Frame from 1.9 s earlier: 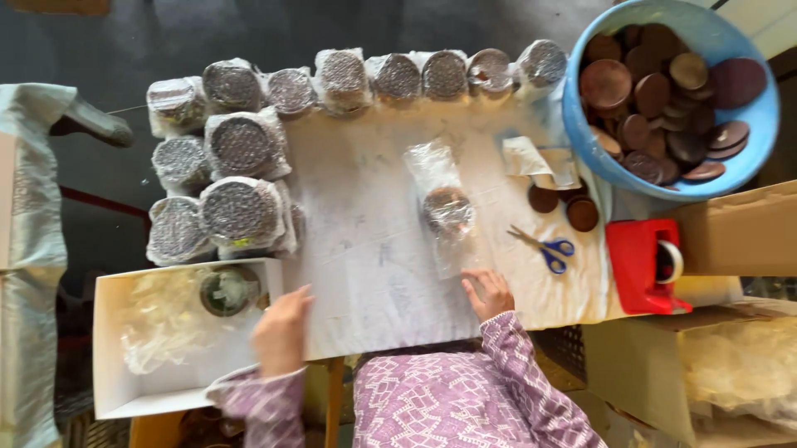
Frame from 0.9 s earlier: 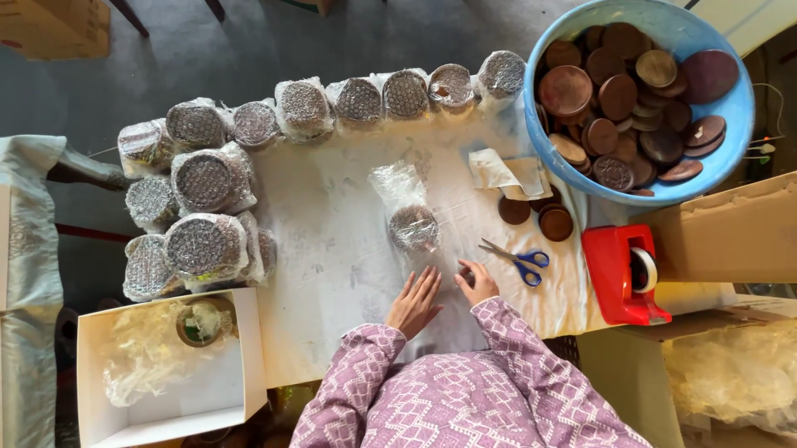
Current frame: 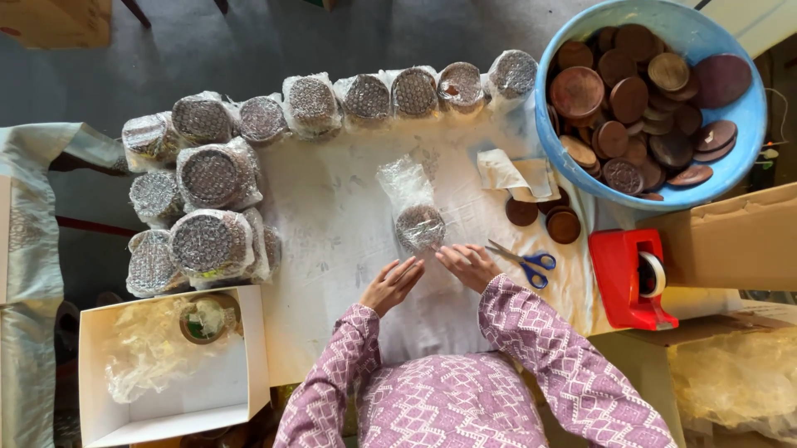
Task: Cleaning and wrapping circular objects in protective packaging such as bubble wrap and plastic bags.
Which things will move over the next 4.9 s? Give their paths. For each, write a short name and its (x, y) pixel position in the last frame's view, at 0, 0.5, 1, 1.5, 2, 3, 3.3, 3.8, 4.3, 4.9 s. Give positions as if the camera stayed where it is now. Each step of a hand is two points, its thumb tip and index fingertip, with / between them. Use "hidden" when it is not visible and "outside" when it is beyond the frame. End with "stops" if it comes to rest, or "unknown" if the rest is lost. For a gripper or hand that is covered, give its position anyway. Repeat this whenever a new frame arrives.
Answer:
round wooden container in bubble wrap: (420, 227) (421, 222) (421, 216) (421, 217) (426, 218) (426, 212) (426, 209) (428, 206) (430, 213) (430, 216)
left hand: (403, 279)/(422, 263) (412, 277)/(424, 265) (420, 269)/(431, 259) (426, 275)/(430, 263) (436, 292)/(427, 272) (432, 261)/(447, 240) (433, 252)/(453, 228) (432, 268)/(439, 246) (410, 264)/(401, 253) (426, 262)/(400, 251)
right hand: (458, 261)/(438, 250) (453, 265)/(440, 259) (452, 265)/(440, 256) (454, 270)/(445, 261) (437, 268)/(441, 257) (456, 281)/(446, 272) (459, 279)/(455, 263) (441, 268)/(456, 239) (448, 264)/(446, 243) (444, 271)/(441, 258)

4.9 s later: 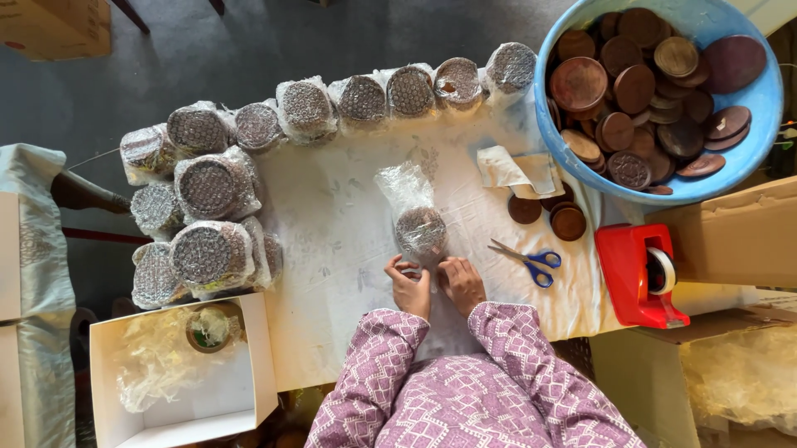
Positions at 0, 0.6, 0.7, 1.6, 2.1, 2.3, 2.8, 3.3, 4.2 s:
left hand: (424, 269)/(398, 258) (430, 273)/(427, 270) (432, 272)/(427, 268) (429, 258)/(427, 239) (437, 260)/(431, 230) (436, 258)/(431, 231) (434, 266)/(432, 234) (425, 248)/(427, 231) (427, 250)/(389, 228)
right hand: (443, 276)/(440, 264) (451, 278)/(443, 262) (451, 278)/(441, 264) (446, 282)/(442, 271) (446, 275)/(441, 267) (445, 268)/(441, 258) (440, 259)/(442, 248) (436, 248)/(435, 235) (431, 252)/(434, 237)

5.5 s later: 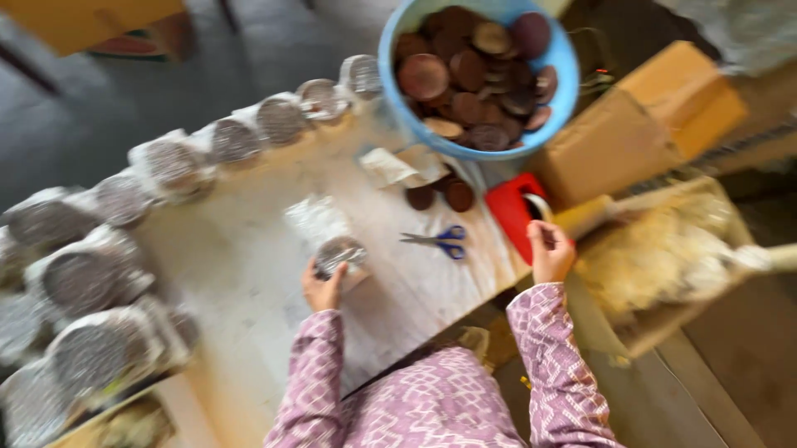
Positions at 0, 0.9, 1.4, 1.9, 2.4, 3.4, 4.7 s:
strip of clear tape: hidden (557, 235) (562, 226) (570, 252) (565, 259) (365, 251) hidden
left hand: (344, 263)/(321, 255) (350, 261)/(322, 253) (350, 258)/(322, 251) (351, 259)/(323, 251) (350, 263)/(322, 255) (353, 259)/(325, 253) (355, 270)/(334, 267)
right hand: (535, 224)/(535, 223) (564, 236)/(560, 237) (573, 235)/(571, 229) (580, 257)/(591, 253) (566, 255)/(580, 252) (368, 259)/(375, 244) (350, 258)/(346, 246)

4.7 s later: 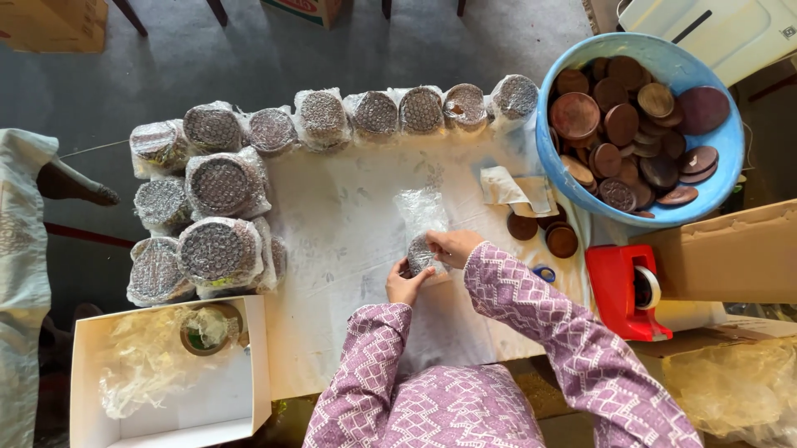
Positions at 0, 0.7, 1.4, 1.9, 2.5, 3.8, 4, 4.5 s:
right hand: (435, 255)/(435, 243) (429, 259)/(424, 248) (432, 260)/(430, 242) (437, 284)/(438, 260) (429, 269)/(432, 242) (428, 280)/(432, 247) (431, 273)/(437, 242) (427, 281)/(429, 248)

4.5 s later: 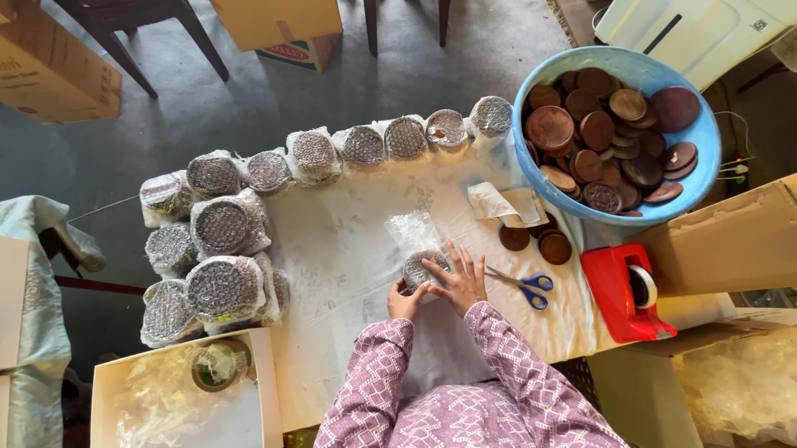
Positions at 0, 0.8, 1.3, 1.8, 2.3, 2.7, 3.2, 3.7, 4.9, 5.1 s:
round wooden container in bubble wrap: (425, 268) (424, 267) (421, 277) (417, 276) (413, 269) (412, 271) (413, 271) (410, 254) (414, 247) (414, 247)
left hand: (427, 283)/(408, 275) (427, 283)/(406, 276) (410, 283)/(407, 254) (382, 307)/(381, 305) (387, 270)/(391, 272) (409, 280)/(401, 257) (382, 386)/(382, 382) (400, 277)/(393, 266) (406, 319)/(394, 306) (398, 330)/(385, 319)
right hand: (424, 292)/(423, 260) (437, 265)/(455, 240) (424, 306)/(459, 279) (446, 266)/(444, 260) (427, 262)/(430, 256) (434, 283)/(438, 268) (472, 360)/(472, 345) (429, 259)/(434, 246) (441, 329)/(440, 318) (500, 293)/(501, 290)

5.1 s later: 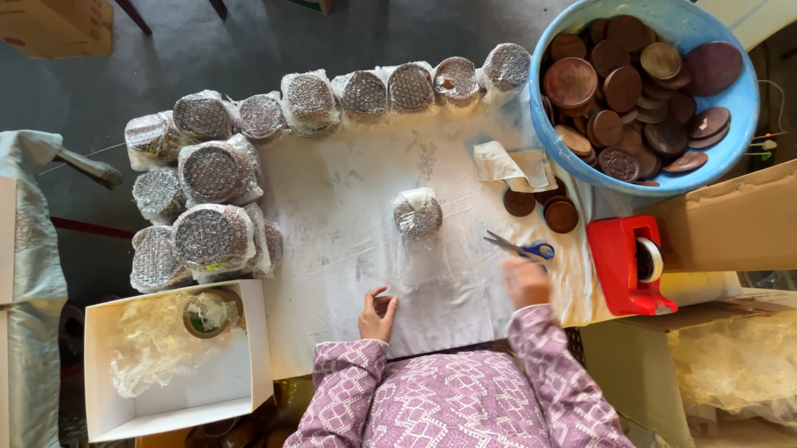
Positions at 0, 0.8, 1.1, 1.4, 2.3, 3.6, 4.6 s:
blue-handled scissors: (522, 250) (530, 251) (502, 269) (492, 273) (466, 265) (465, 261) (455, 259)
left hand: (396, 298)/(384, 287) (416, 276)/(416, 275) (435, 274)/(429, 273) (436, 274)/(434, 273) (437, 278)/(440, 275) (437, 276)/(439, 273) (421, 276)/(421, 275)
right hand: (504, 268)/(505, 265) (540, 270)/(551, 257) (510, 291)/(517, 275) (503, 282)/(509, 277) (482, 271)/(485, 266) (481, 268)/(485, 264) (467, 266)/(475, 260)

